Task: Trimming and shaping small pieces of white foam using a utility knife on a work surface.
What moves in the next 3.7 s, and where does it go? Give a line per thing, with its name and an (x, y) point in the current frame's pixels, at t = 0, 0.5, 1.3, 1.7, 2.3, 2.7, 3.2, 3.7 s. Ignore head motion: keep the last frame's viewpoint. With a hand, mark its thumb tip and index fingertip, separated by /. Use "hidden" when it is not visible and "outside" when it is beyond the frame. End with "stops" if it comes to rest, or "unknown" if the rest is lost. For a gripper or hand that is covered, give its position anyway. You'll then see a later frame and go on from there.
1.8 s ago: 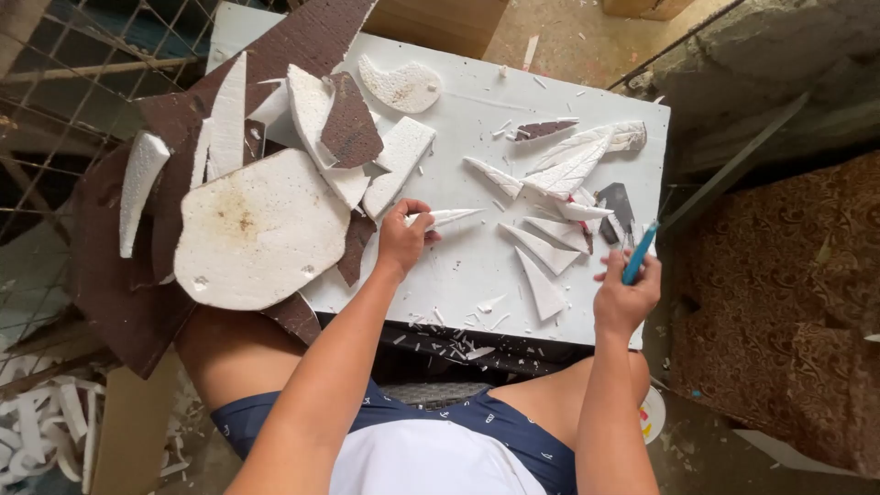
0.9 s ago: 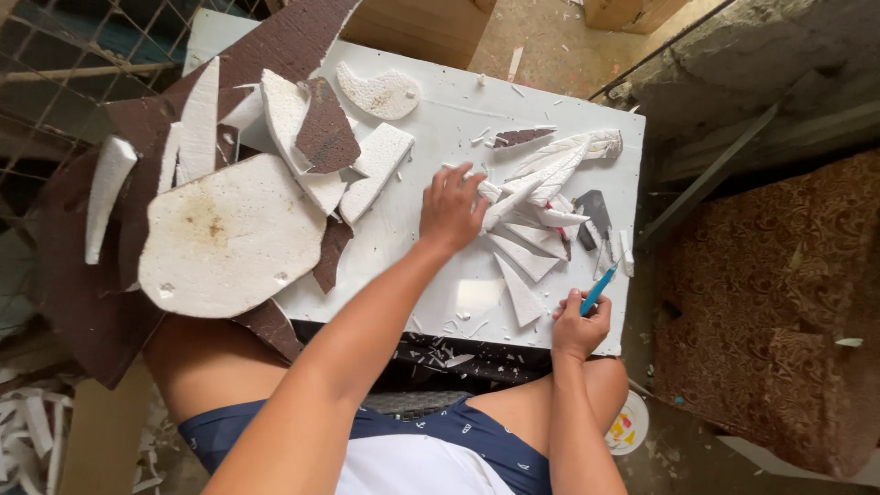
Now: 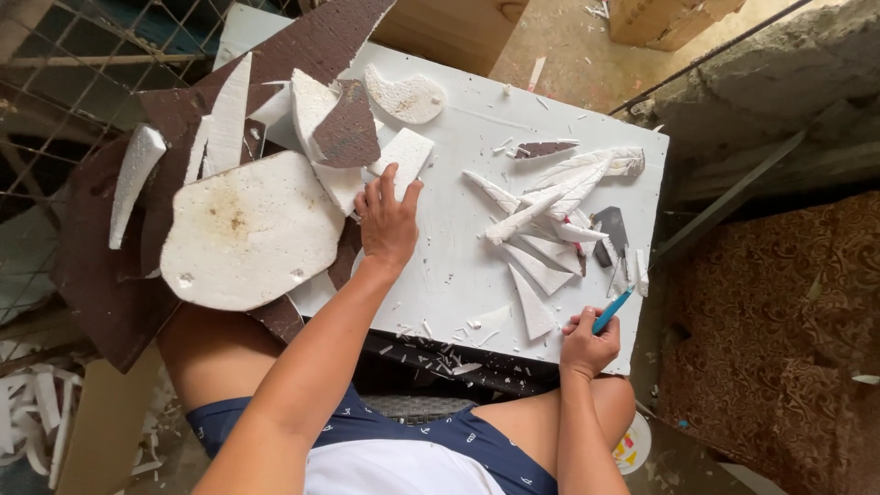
blue utility knife: (612, 309) (601, 308) (516, 277) (551, 245) (521, 249) (481, 252) (518, 254) (470, 250)
notched white foam block: (401, 161) (429, 226) (389, 107) (381, 105) stops
white foam triangle: (533, 307) (533, 307) (505, 291) (495, 299) (437, 274) (435, 247) (441, 241) (447, 232)
white foam triangle: (542, 271) (542, 271) (494, 263) (510, 272) (510, 272) (472, 254) (500, 243) (500, 248)
white foam wedge with brown end: (557, 253) (557, 253) (557, 253) (557, 253) (501, 258) (534, 272) stops
left hand: (404, 204)/(416, 188) (440, 276)/(438, 254) (398, 168)/(397, 142) (472, 286)/(487, 261) (446, 299)/(440, 247) (447, 274)/(424, 233) (442, 273)/(439, 236) (437, 266)/(438, 244)
right hand: (592, 309)/(588, 314) (575, 302)/(581, 322) (499, 298)/(524, 292) (538, 268)/(559, 248) (501, 270)/(523, 267) (466, 272)/(488, 262) (498, 267)/(519, 271) (469, 259)/(467, 264)

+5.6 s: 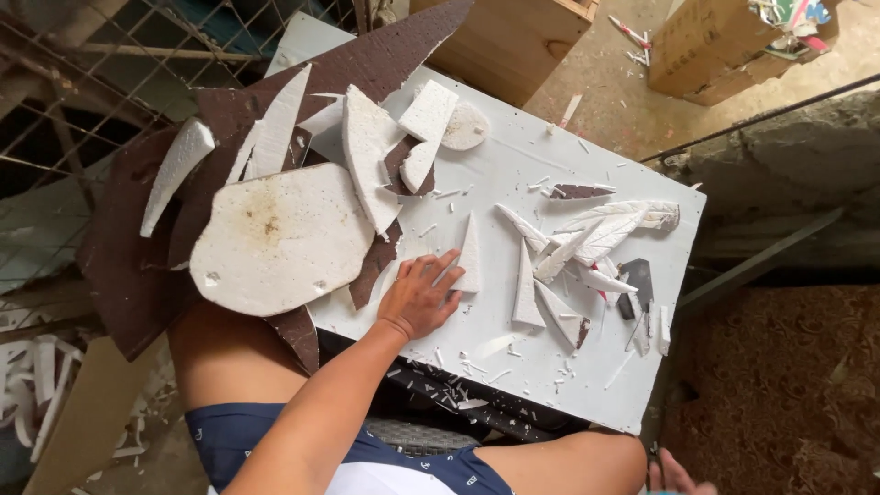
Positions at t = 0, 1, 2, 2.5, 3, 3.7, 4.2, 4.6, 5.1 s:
blue utility knife: hidden (530, 256) (475, 263) (477, 267) (476, 265) (472, 261) (479, 280) stops
white foam triangle: (469, 261) (472, 254) (460, 230) (459, 228) (459, 231) (458, 230) (463, 236) stops
left hand: (458, 293)/(459, 272) (469, 259)/(469, 253) (465, 249)/(464, 242) stops
right hand: (700, 477)/(688, 491) (493, 263)/(512, 264) (478, 289)/(482, 254) (482, 294)/(484, 259) (481, 292)/(483, 259) (478, 292)/(479, 258) (482, 297)/(488, 267) stops

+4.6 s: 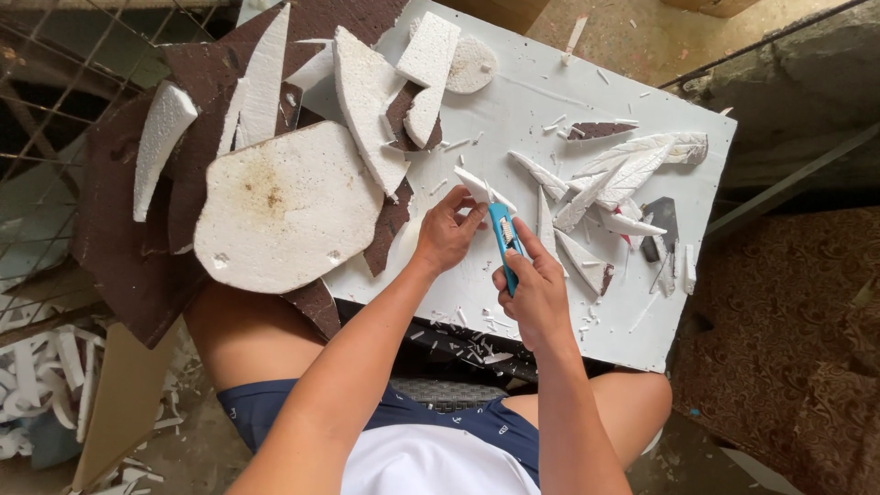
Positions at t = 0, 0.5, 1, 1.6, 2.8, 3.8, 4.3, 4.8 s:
blue utility knife: (506, 239) (504, 234) (502, 230) (525, 251) (505, 233) (499, 219) (519, 235) (515, 241)
right hand: (511, 254)/(513, 221) (510, 249)/(510, 216) (507, 243)/(507, 212) (523, 288)/(527, 247) (510, 264)/(510, 225) (508, 249)/(502, 214) (529, 260)/(528, 229) (526, 260)/(522, 231)

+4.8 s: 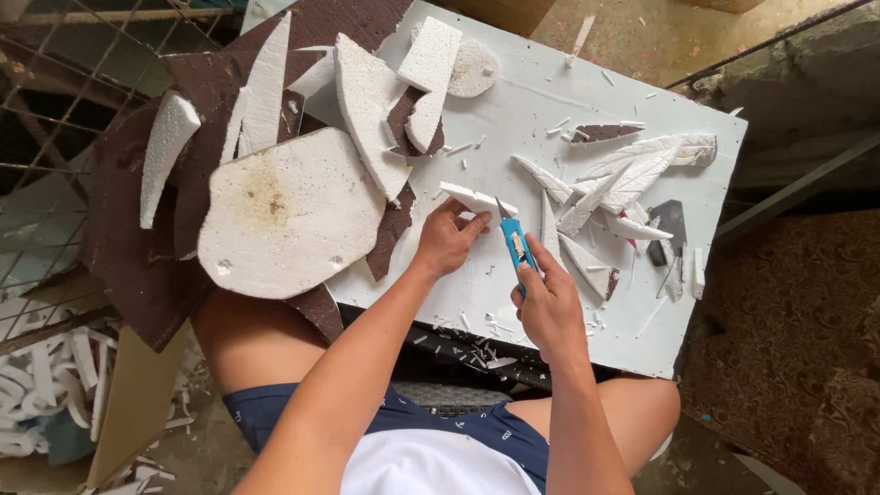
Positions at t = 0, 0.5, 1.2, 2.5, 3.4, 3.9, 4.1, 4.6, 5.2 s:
blue utility knife: (517, 246) (512, 241) (545, 244) (525, 240) (520, 240) (518, 235) (519, 237) (530, 249) (526, 244)
right hand: (527, 266)/(525, 236) (521, 259)/(517, 232) (542, 273)/(550, 235) (531, 269)/(531, 230) (529, 273)/(525, 235) (527, 265)/(521, 227) (529, 270)/(524, 233) (536, 271)/(539, 239) (531, 261)/(528, 234)

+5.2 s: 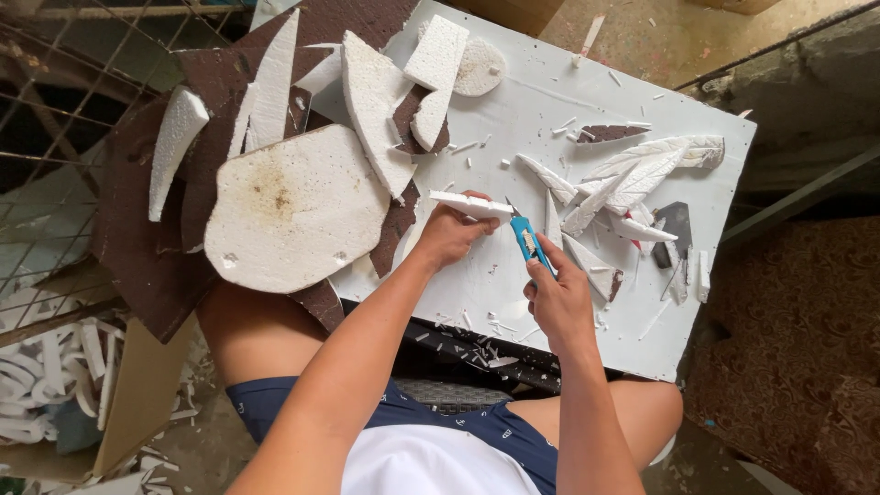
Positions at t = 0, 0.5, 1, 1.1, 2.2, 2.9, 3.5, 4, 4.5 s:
blue utility knife: (528, 243) (566, 272) (600, 319) (613, 314) (590, 273) (588, 237) (538, 242) (502, 228) (499, 228)
white foam triangle: (473, 206) (478, 205) (522, 246) (521, 293) (535, 271) (526, 225) (506, 187) (512, 194) (507, 187)
left hand: (496, 223)/(492, 205) (498, 224)/(491, 215) (517, 265)/(534, 220) (509, 317)/(503, 310) (525, 306)/(515, 315) (516, 251)/(507, 244) (472, 193)/(471, 174) stops
right hand: (533, 260)/(531, 234) (562, 300)/(577, 260) (594, 346)/(611, 312) (605, 339)/(622, 307) (566, 287)/(566, 281) (544, 236)/(555, 252) (535, 265)/(543, 231) (505, 249)/(507, 219) (500, 250)/(502, 219)

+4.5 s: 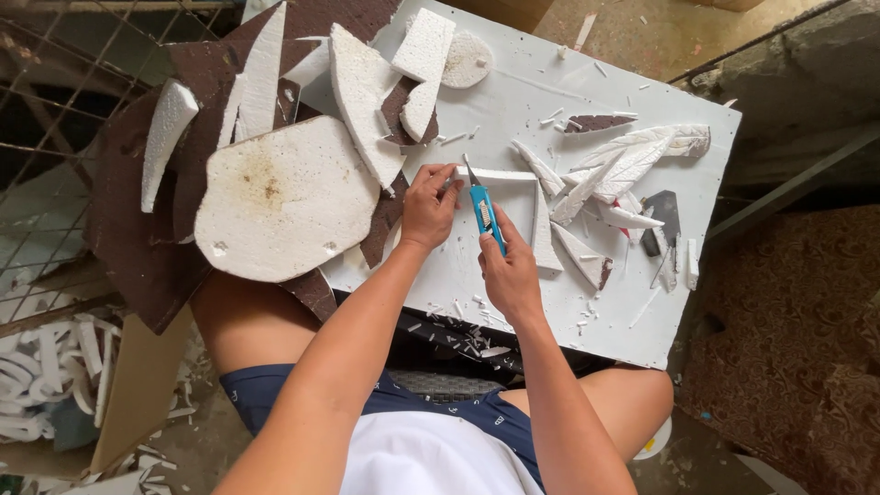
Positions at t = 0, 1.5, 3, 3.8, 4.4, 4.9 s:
blue utility knife: (485, 214) (476, 211) (518, 227) (504, 221) (503, 217) (497, 209)
right hand: (486, 236)/(489, 206) (482, 244)/(484, 201) (528, 230)/(524, 210) (510, 233)/(512, 205) (508, 235)/(508, 206) (503, 224)/(501, 195)

